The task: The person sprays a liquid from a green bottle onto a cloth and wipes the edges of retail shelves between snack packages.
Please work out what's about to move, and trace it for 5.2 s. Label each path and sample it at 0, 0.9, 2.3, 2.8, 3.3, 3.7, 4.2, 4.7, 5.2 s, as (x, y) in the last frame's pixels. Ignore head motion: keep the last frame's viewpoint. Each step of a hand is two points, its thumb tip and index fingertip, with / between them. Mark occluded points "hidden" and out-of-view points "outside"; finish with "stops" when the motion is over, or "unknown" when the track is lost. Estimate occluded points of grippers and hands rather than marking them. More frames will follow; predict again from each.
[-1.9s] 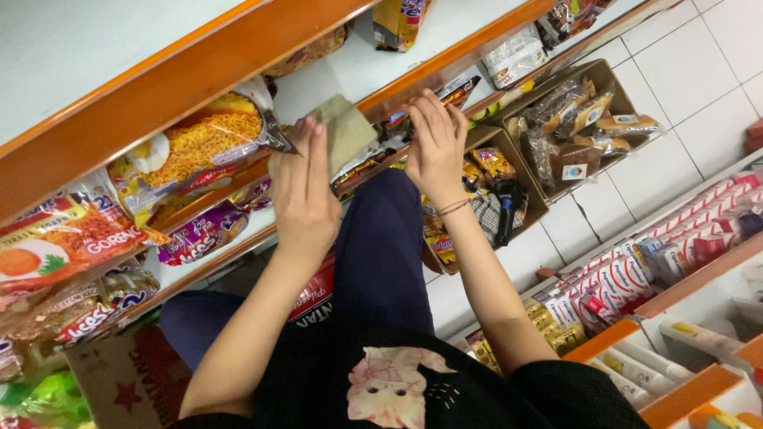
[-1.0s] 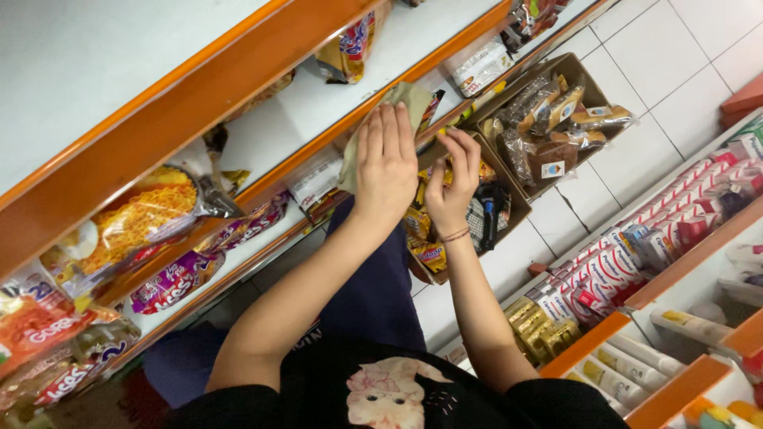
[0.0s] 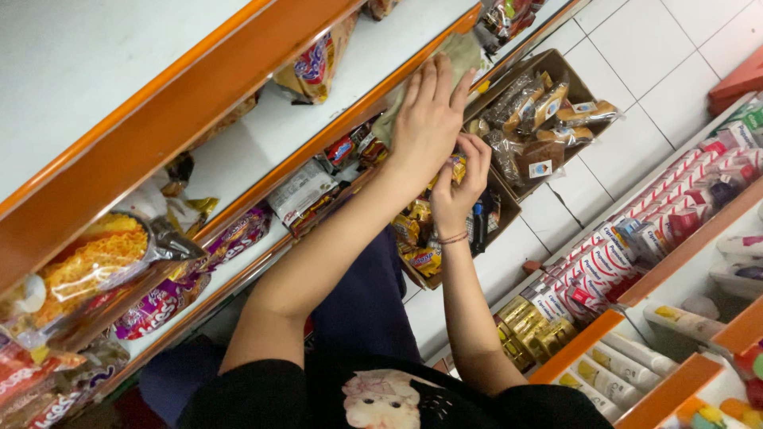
olive green cloth: (435, 77) (220, 223) outside outside (57, 364) (106, 319) (118, 305) (224, 190) (260, 168)
left hand: (451, 106)/(467, 61) (231, 252)/(232, 220) outside (24, 419)/outside (92, 364)/(33, 367) (132, 325)/(114, 307) (154, 301)/(143, 273) (242, 209)/(242, 171) (300, 164)/(305, 120)
right hand: (451, 163)/(457, 138) (285, 217)/(267, 203) (60, 410)/(23, 420) (72, 403)/(33, 414) (123, 358)/(95, 358) (161, 327)/(134, 325) (213, 284)/(195, 276) (296, 223)/(284, 210) (350, 172)/(343, 154)

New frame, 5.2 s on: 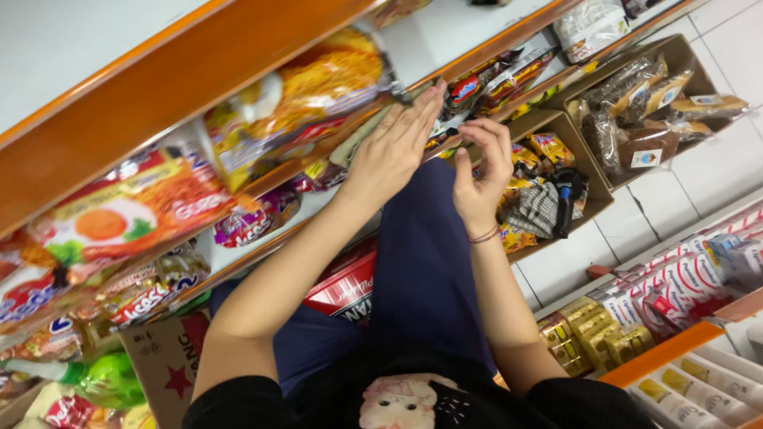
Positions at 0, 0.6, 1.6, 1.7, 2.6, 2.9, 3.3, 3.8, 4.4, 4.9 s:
olive green cloth: (367, 133) (445, 73) (525, 185) (523, 184) (526, 171) (532, 145) stops
black and white checkered cloth: (533, 210) (533, 210) hidden hidden (559, 201) (569, 200) (545, 203) (475, 186) (394, 175) (280, 202)
left hand: (414, 134)/(432, 91) (502, 84)/(532, 41) (548, 182)/(543, 159) (542, 182)/(542, 162) (530, 183)/(536, 163) (565, 170)/(557, 153) (546, 165)/(553, 147) (499, 224)/(494, 201) (369, 224)/(317, 195) (261, 253)/(132, 269)
right hand: (461, 149)/(462, 130) (529, 130)/(536, 111) (561, 173)/(569, 169) (552, 178)/(561, 176) (588, 199)/(600, 191) (639, 201)/(637, 185) (651, 198)/(640, 178) (553, 175)/(510, 146) (438, 188)/(407, 155) (329, 201)/(297, 173)

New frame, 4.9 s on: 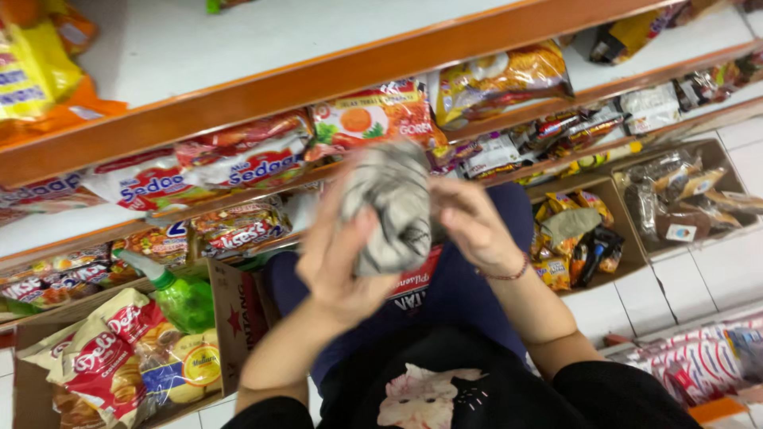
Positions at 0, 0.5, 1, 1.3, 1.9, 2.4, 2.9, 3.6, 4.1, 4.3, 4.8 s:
black and white checkered cloth: (389, 209) (370, 48) (486, 13) (349, 40) (376, 36) (464, 17) (273, 83) outside (61, 130) (74, 129) outside
left hand: (413, 234)/(370, 206) (404, 105)/(457, 76) (508, 64)/(541, 21) (387, 90)/(415, 37) (382, 70)/(422, 31) (494, 35)/outside (268, 106)/(330, 58) (50, 196)/(21, 186) (141, 152)/(136, 114) (147, 155)/(135, 114) (70, 197)/(62, 185)
right hand: (448, 215)/(420, 187) (593, 81)/(588, 52) (593, 56)/(607, 11) (510, 43)/outside (495, 29)/(510, 50) (543, 39)/(595, 19) (414, 79)/(428, 63) (193, 91)/(161, 49) (252, 98)/(209, 62) (246, 98)/(207, 69) (232, 98)/(199, 72)

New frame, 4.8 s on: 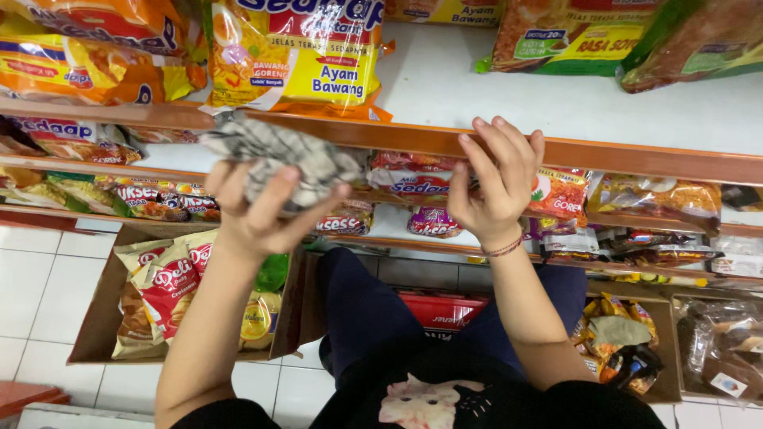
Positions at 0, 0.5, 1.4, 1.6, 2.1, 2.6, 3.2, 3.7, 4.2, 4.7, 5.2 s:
black and white checkered cloth: (284, 158) (382, 152) (569, 160) (690, 186) outside outside outside outside outside outside (749, 303)
left hand: (327, 193)/(344, 191) (392, 176)/(424, 169) (584, 203)/(639, 181) (699, 233)/(762, 207) outside outside outside outside outside outside (732, 327)/outside
right hand: (465, 160)/(461, 139) (461, 161)/(460, 144) (689, 268)/(709, 237) outside outside outside outside outside outside outside outside

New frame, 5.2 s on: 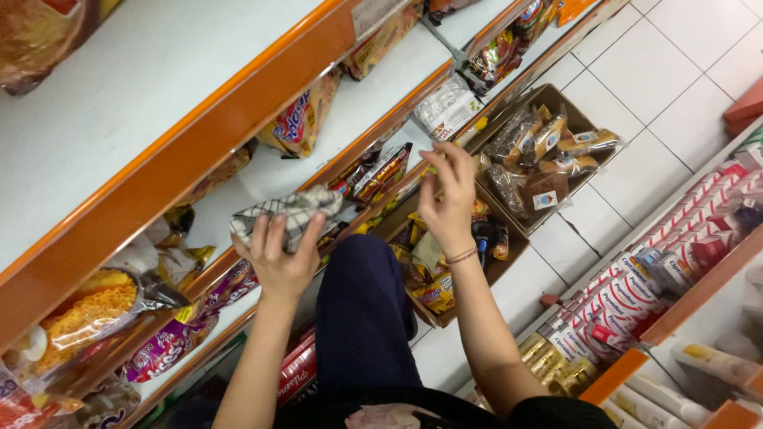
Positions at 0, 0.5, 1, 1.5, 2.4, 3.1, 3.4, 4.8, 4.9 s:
black and white checkered cloth: (286, 216) (268, 190) (295, 189) (331, 148) (238, 231) (185, 296) (137, 352) outside outside
left hand: (311, 233)/(326, 218) (298, 215)/(271, 188) (311, 200)/(300, 176) (355, 150)/(343, 121) (259, 240)/(262, 214) (212, 310)/(217, 288) (173, 371)/(167, 362) outside outside
right hand: (433, 175)/(424, 154) (370, 183)/(360, 179) (368, 188)/(359, 192) (381, 199)/(377, 194) (316, 228)/(309, 227) (249, 306)/(233, 308) (193, 347)/(175, 348) outside outside

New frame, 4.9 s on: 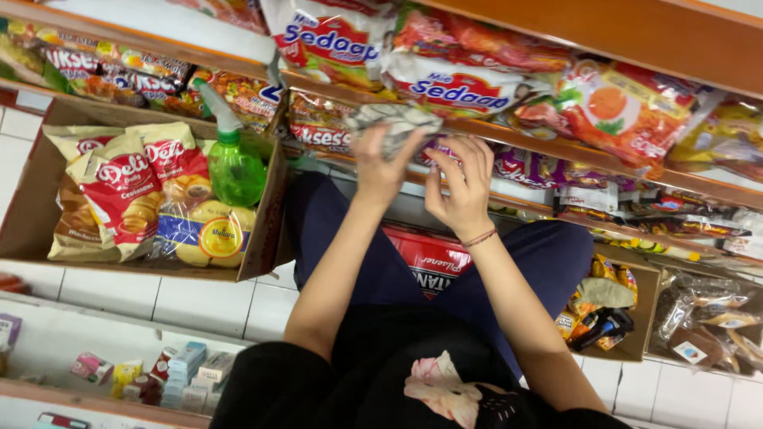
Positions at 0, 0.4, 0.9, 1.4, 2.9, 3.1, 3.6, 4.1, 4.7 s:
black and white checkered cloth: (393, 125) (290, 99) (260, 103) (349, 123) (334, 120) (367, 122) (445, 139) (520, 158) (579, 159)
left hand: (407, 144)/(415, 131) (309, 126)/(276, 87) (280, 123)/(239, 78) (364, 155)/(371, 124) (357, 146)/(365, 110) (392, 144)/(398, 112) (468, 159)/(479, 128) (543, 171)/(561, 146) (602, 181)/(631, 156)
right hand: (437, 167)/(432, 152) (394, 160)/(387, 144) (369, 155)/(372, 104) (368, 169)/(375, 139) (391, 178)/(392, 134) (423, 181)/(429, 146) (525, 190)/(548, 169) (574, 202)/(605, 185) (614, 210)/(648, 195)

